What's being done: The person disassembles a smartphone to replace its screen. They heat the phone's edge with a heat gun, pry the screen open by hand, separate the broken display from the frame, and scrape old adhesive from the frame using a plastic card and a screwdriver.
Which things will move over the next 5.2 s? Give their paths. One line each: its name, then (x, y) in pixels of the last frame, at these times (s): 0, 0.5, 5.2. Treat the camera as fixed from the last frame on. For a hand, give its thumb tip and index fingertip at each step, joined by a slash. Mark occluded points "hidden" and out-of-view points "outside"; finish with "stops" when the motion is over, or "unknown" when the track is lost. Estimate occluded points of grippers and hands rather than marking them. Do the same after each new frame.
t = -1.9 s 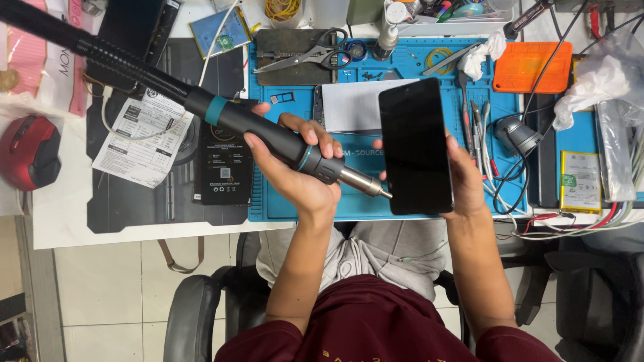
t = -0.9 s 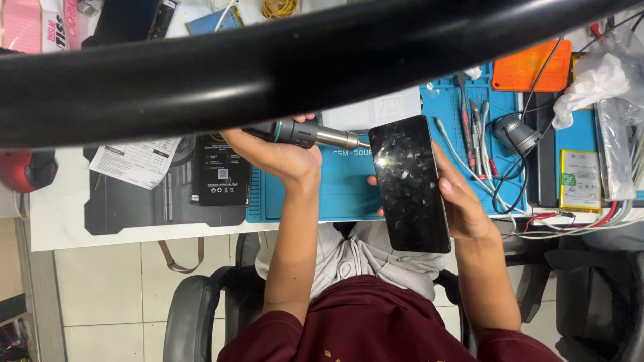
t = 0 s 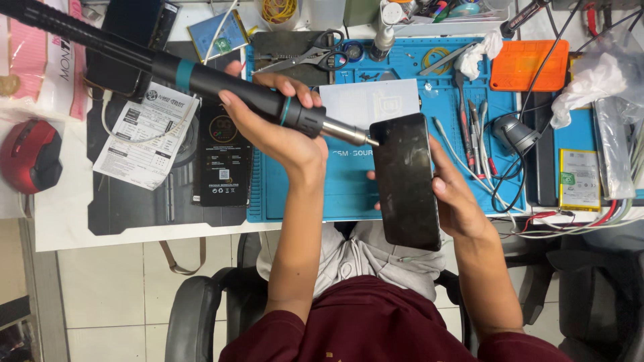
black and teal heat gun: (247, 97) (257, 87) hidden
black smartphone with orange flex cable: (406, 181) (399, 177) (421, 160)
left hand: (220, 100)/(238, 62) (229, 93)/(248, 49) (485, 32)/outside
right hand: (437, 181)/(409, 127) (423, 178)/(411, 121) (449, 171)/(433, 128)

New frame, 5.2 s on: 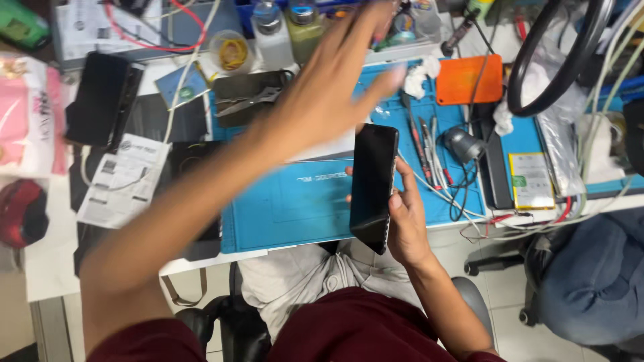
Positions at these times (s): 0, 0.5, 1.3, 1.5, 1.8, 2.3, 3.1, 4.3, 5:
black smartphone with orange flex cable: (373, 187) (301, 188) (310, 167) (314, 165) (322, 164) (325, 163) (330, 170) (328, 168) (323, 169)
left hand: (402, 72)/(389, 11) (284, 213)/(272, 137) (310, 177)/(263, 124) (319, 167)/(270, 114) (327, 156)/(286, 103) (335, 163)/(294, 105) (343, 174)/(298, 111) (336, 190)/(300, 114) (333, 194)/(299, 116)
right hand: (395, 198)/(385, 154) (312, 250)/(354, 186) (335, 224)/(332, 199) (346, 213)/(341, 194) (351, 205)/(345, 188) (356, 209)/(347, 194) (362, 213)/(356, 204) (353, 212)/(350, 200) (343, 211)/(337, 197)

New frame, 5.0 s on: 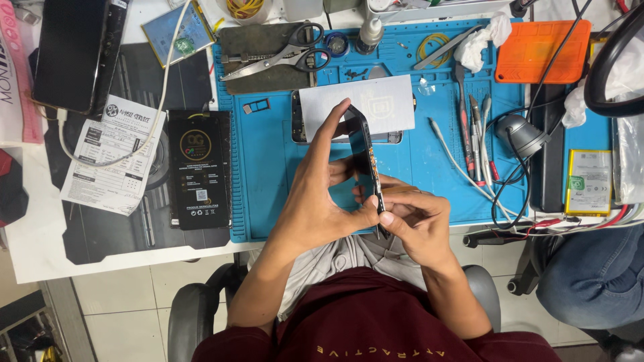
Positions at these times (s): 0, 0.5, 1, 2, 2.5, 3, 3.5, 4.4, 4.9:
black smartphone with orange flex cable: (365, 168) (356, 171) (346, 168) (343, 175) (344, 179) (346, 178) (362, 180) (323, 168) (318, 192)
left hand: (380, 204)/(344, 103) (369, 207)/(342, 103) (362, 197)/(330, 105) (346, 192)/(321, 115) (344, 185)/(324, 117) (347, 176)/(330, 113) (343, 191)/(351, 104) (336, 213)/(285, 95) (334, 224)/(262, 112)
right hand: (382, 215)/(375, 198) (369, 221)/(368, 200) (362, 220)/(361, 200) (362, 224)/(360, 202) (365, 227)/(363, 206) (366, 225)/(364, 205) (372, 224)/(371, 202) (368, 223)/(365, 194) outside

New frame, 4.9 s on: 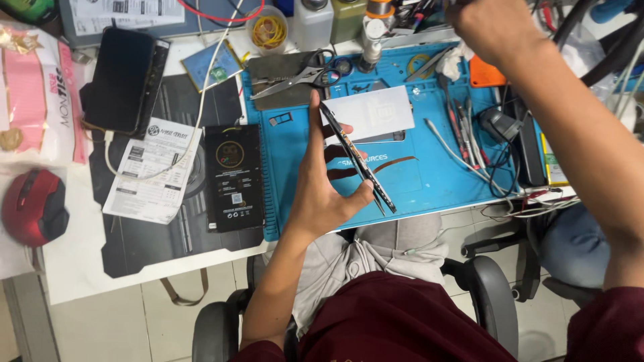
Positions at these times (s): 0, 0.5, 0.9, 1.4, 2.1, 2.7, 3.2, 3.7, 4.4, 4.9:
black smartphone with orange flex cable: (357, 158) (364, 144) (371, 136) (386, 146) (394, 162) (397, 163) (400, 166) (399, 170) (402, 174) (417, 174)
white plastic card with orange print: hidden hidden (424, 166) (430, 161) (444, 170) (448, 172) (450, 182) (440, 168) (454, 169) (469, 157)
left hand: (372, 184)/(310, 98) (379, 174)/(322, 91) (397, 163)/(327, 86) (415, 171)/(373, 102) (419, 180)/(398, 127) (427, 182)/(396, 135) (411, 183)/(411, 153) (395, 184)/(379, 152) (398, 187)/(403, 152) (406, 186)/(424, 149)
right hand: (459, 15)/(458, 11) (502, 11)/(508, 3) (428, 168)/(438, 155) (414, 157)/(424, 150) (428, 156)/(435, 153) (430, 158)/(438, 152) (437, 171)/(448, 167) (434, 165)/(445, 160) (447, 166)/(454, 158) (463, 160)/(474, 158)

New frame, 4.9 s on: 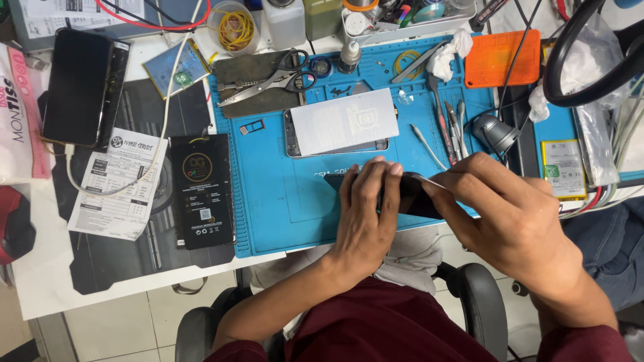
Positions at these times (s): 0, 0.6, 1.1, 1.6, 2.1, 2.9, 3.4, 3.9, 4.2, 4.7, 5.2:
black smartphone with orange flex cable: (390, 193) (392, 190) (399, 192) (401, 195) (383, 180) (353, 166) (320, 156) (314, 171) (325, 174) (327, 175) (311, 173)
white plastic card with orange print: (439, 186) (454, 181) (447, 167) (428, 164) (433, 176) (384, 193) (366, 203) (357, 202) (361, 208) (366, 203) (356, 204)
left hand: (382, 202)/(394, 170) (399, 182)/(401, 163) (394, 190)/(403, 164) (389, 197)/(402, 168) (386, 205)/(369, 143) (365, 195)/(322, 133) (348, 184)/(313, 134) (344, 194)/(312, 148) (353, 191)/(312, 146) (353, 190)/(307, 145) (347, 197)/(315, 153)
right hand: (433, 187)/(443, 188) (440, 183)/(453, 177) (440, 180)/(442, 158) (415, 176)/(421, 157) (427, 202)/(428, 136) (374, 192)/(380, 188) (365, 207)/(373, 204) (374, 210)/(370, 202) (360, 214)/(369, 205) (362, 197)/(367, 200) (351, 195)/(358, 197)

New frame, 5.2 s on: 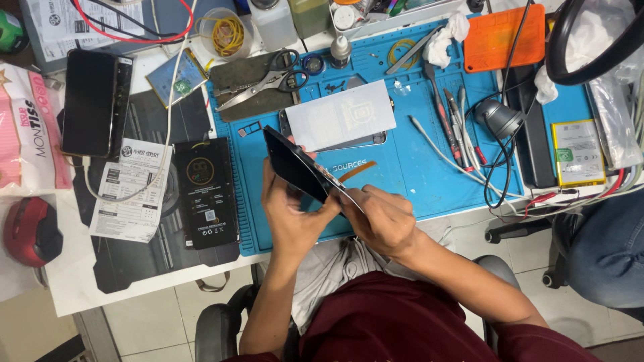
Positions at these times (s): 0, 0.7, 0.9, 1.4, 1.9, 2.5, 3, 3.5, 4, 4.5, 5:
black smartphone with orange flex cable: (304, 169) (295, 168) (289, 166) (295, 171) (302, 176) (298, 178) (304, 176) (306, 174) (306, 174) (297, 176) (297, 178)
white plastic card with orange print: (348, 197) (327, 189) (335, 190) (335, 194) (264, 3) (259, 7) (320, 20) outside (301, 105) (347, 215) (337, 202)
left hand: (341, 190)/(306, 148) (329, 189)/(291, 143) (319, 182)/(281, 139) (329, 187)/(291, 147) (322, 189)/(295, 161) (321, 191)/(294, 163) (325, 189)/(297, 158) (327, 189)/(297, 158) (327, 188)/(296, 156) (330, 193)/(302, 167) (333, 197)/(302, 171)
right hand: (344, 189)/(349, 190) (344, 206)/(353, 207) (343, 203)/(360, 208) (340, 202)/(353, 206) (285, 13)/(287, 6) (297, 16)/outside (320, 13)/(313, 25) (297, 17)/outside outside (342, 209)/(345, 204) (333, 202)/(336, 194)

